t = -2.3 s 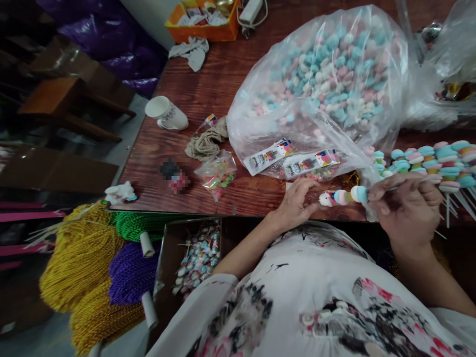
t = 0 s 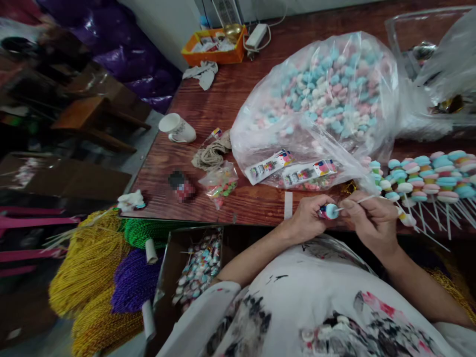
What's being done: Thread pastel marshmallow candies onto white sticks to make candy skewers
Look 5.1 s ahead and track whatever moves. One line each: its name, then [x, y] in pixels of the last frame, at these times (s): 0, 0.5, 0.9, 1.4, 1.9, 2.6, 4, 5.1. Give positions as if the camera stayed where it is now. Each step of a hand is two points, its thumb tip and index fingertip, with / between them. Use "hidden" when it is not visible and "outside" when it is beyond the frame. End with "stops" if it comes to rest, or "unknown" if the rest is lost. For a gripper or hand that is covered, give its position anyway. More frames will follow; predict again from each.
pastel marshmallow skewer with blue bottom candy: [331, 210] [333, 209] [326, 207] [322, 207] [320, 211] [322, 202] [319, 208] [315, 206]
clear printed candy wrapper: [324, 211] [325, 213] [320, 211] [315, 209] [317, 212] [320, 204] [319, 208] [315, 206]
left hand: [349, 227]/[334, 215] [340, 228]/[332, 215] [336, 220]/[322, 211] [333, 218]/[318, 210] [336, 234]/[322, 217] [334, 228]/[327, 212] [329, 211]/[329, 209] [316, 204]/[320, 209]
right hand: [342, 204]/[341, 214] [346, 191]/[348, 204] [341, 192]/[349, 209] [342, 198]/[343, 209] [333, 199]/[336, 209] [330, 179]/[329, 185] [323, 196]/[327, 203] [320, 204]/[316, 206]

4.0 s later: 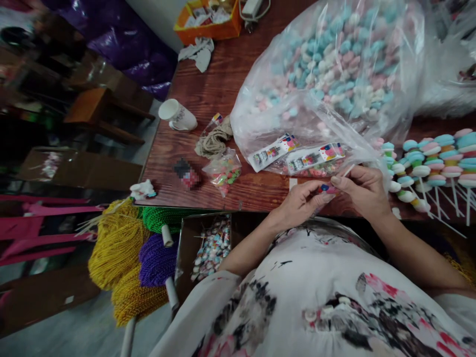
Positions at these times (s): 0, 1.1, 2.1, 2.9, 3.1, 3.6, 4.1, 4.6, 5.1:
pastel marshmallow skewer with blue bottom candy: [324, 193] [319, 192] [320, 205] [316, 210] [310, 205] [304, 205] [311, 206] [321, 200] [313, 196]
clear printed candy wrapper: [324, 193] [319, 192] [319, 206] [314, 211] [309, 207] [302, 209] [308, 211] [319, 204] [311, 201]
gold twist tie: hidden hidden hidden hidden hidden [343, 174] [344, 180] [332, 187] [333, 184]
left hand: [335, 197]/[334, 195] [320, 190]/[325, 195] [317, 207]/[315, 213] [314, 215]/[314, 219] [312, 206]/[312, 210] [309, 199]/[306, 204] [320, 197]/[318, 199] [330, 195]/[327, 196] [323, 185]/[321, 187]
right hand: [329, 181]/[332, 188] [325, 190]/[321, 192] [326, 202]/[325, 208] [336, 203]/[333, 209] [350, 181]/[346, 184] [352, 174]/[349, 177] [357, 178]/[357, 183] [336, 188]/[329, 189] [343, 189]/[338, 189]

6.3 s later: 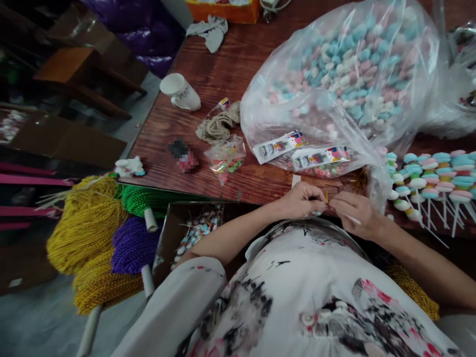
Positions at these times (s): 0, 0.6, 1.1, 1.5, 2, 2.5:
pastel marshmallow skewer with blue bottom candy: [318, 210] [303, 231] [304, 214] [306, 173] [312, 183] [202, 238]
clear printed candy wrapper: [316, 210] [300, 230] [300, 213] [303, 167] [312, 183] [202, 238]
gold twist tie: [327, 198] [323, 228] [319, 219] [316, 194] [321, 181] [219, 237]
left hand: [329, 211]/[321, 212] [322, 242]/[322, 238] [303, 215]/[301, 213] [321, 192]/[324, 192] [317, 194]/[319, 184] [223, 238]/[225, 232]
right hand: [339, 208]/[328, 213] [336, 240]/[327, 239] [323, 222]/[324, 226] [318, 189]/[323, 197] [319, 184]/[324, 189] [302, 209]/[302, 214]

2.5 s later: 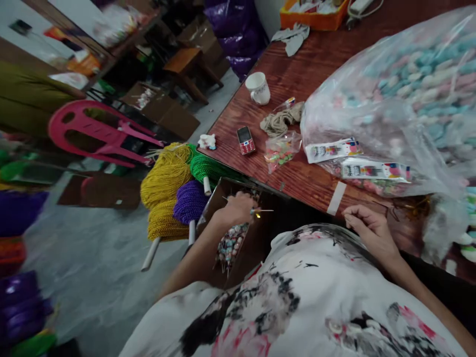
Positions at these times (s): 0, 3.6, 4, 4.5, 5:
pastel marshmallow skewer with pink bottom candy: hidden [423, 220] [399, 218] [391, 222] [395, 216]
clear printed candy wrapper: hidden [378, 207] [373, 211] [368, 215] [363, 209]
left hand: [261, 217]/[263, 212] [368, 207]/[387, 202] [382, 221]/[378, 212] [387, 247]/[375, 218] [359, 214]/[365, 205]
right hand: [346, 215]/[343, 220] outside/[466, 238] [449, 231]/[439, 230] [428, 242]/[424, 237] [447, 223]/[440, 222]

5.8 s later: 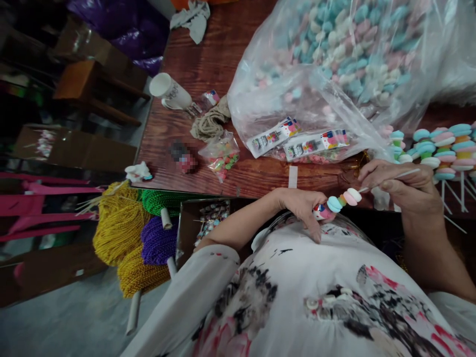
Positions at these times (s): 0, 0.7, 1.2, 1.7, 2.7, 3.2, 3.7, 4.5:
pastel marshmallow skewer with pink bottom candy: [344, 200] [344, 192] [336, 185] [333, 187] [330, 188] [322, 183] [335, 162] [321, 166]
clear printed candy wrapper: [321, 211] [326, 189] [318, 186] [311, 184] [307, 183] [316, 167] [334, 138] [315, 162]
left hand: [320, 249]/[316, 222] [342, 209]/[335, 188] [335, 213]/[339, 160] [316, 192]/[312, 186] [311, 184]/[315, 180] [311, 175]/[315, 173] [332, 173]/[341, 139] [313, 124]/[314, 150]
right hand: [379, 185]/[369, 189] [379, 188]/[372, 199] [370, 183]/[363, 185] [364, 204]/[360, 201] [355, 198]/[348, 198] [356, 205]/[343, 194] [340, 180]/[334, 185] [342, 187]/[334, 181]

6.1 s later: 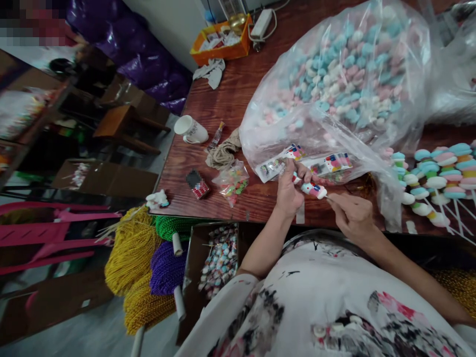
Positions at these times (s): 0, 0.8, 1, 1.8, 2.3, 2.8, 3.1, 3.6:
pastel marshmallow skewer with pink bottom candy: [309, 188] [304, 184] [306, 184] [305, 186] [301, 189] [301, 188] [295, 188] [295, 181]
clear printed candy wrapper: [306, 186] [302, 183] [302, 182] [303, 185] [300, 187] [301, 187] [294, 186] [290, 175]
left hand: [288, 152]/[297, 170] [286, 150]/[294, 171] [285, 150]/[293, 171] [293, 158]/[301, 177] [305, 163]/[299, 179] [284, 161]/[292, 174] [270, 160]/[283, 175] [295, 167]/[304, 179]
right hand: [333, 204]/[325, 203] [326, 202]/[319, 203] [331, 202]/[323, 200] [317, 198]/[314, 201] [317, 205]/[318, 214] [323, 208]/[320, 212] [320, 212]/[316, 216] [314, 207]/[313, 214]

